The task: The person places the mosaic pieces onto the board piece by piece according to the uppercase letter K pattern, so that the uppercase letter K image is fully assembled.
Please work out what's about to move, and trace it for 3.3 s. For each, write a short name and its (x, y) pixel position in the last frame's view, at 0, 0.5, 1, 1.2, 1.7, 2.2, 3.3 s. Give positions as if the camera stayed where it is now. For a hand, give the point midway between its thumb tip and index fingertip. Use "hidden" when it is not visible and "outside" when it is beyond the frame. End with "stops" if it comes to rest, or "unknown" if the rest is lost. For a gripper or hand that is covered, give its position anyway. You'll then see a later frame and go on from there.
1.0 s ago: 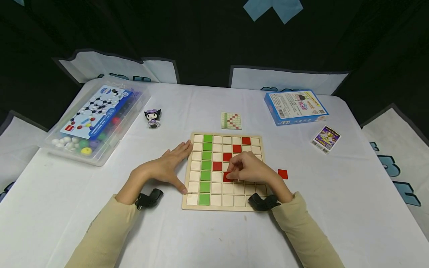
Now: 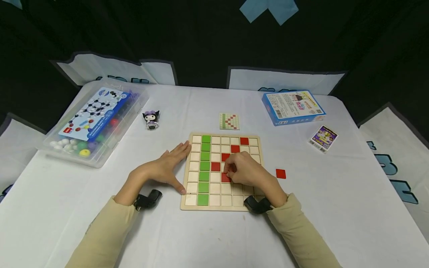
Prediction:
red square mosaic tile: (281, 173) (281, 173) (281, 173) (285, 176) (285, 170) (280, 166) (240, 184)
right hand: (223, 174) (234, 168) (270, 167) (274, 169) (279, 170) (271, 166) (234, 183)

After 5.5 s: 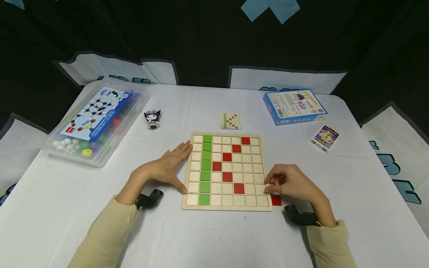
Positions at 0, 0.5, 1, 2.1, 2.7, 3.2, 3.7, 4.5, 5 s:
red square mosaic tile: (276, 200) (276, 200) (276, 200) (274, 178) (250, 193) (251, 198) (251, 201) stops
right hand: (259, 187) (277, 195) (276, 197) (265, 181) (244, 191) (243, 198) (242, 198) (245, 196) (244, 194)

